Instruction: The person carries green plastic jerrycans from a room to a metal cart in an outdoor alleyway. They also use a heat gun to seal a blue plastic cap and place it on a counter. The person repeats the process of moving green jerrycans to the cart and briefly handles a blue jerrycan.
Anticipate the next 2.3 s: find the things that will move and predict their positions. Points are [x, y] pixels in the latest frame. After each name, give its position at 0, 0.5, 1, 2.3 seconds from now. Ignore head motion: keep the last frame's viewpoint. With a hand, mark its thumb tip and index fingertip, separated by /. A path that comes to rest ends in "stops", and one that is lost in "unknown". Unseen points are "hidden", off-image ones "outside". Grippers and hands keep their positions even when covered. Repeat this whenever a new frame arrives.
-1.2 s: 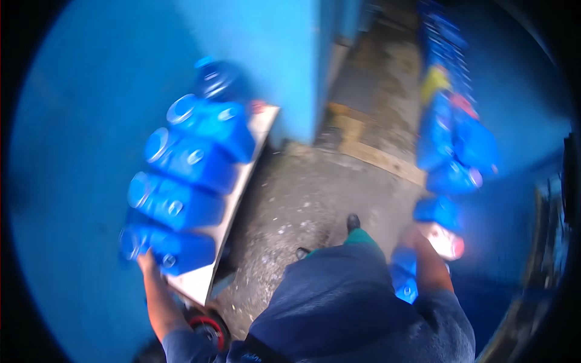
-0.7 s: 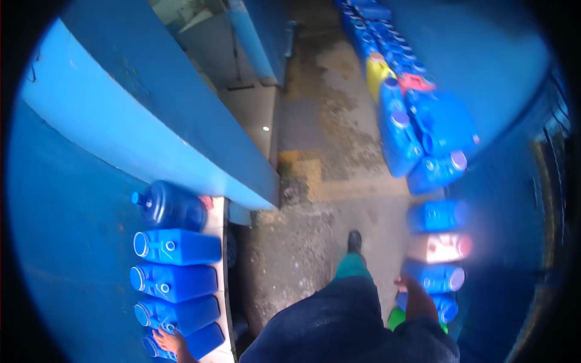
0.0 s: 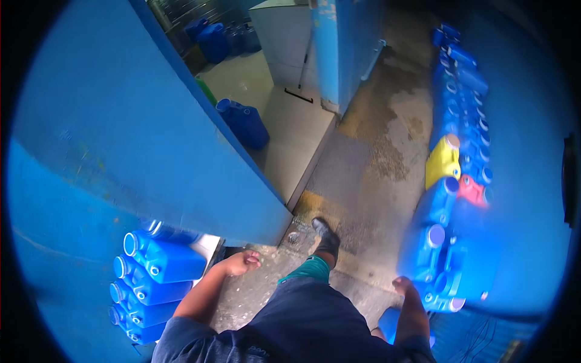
left hand: [258, 264]/[257, 254] [290, 167]/[285, 162] [268, 166]/[260, 173] [116, 93]/[109, 88]
right hand: [392, 285]/[395, 285] [401, 185]/[403, 186] [321, 105]/[322, 106] [239, 125]/[243, 129]

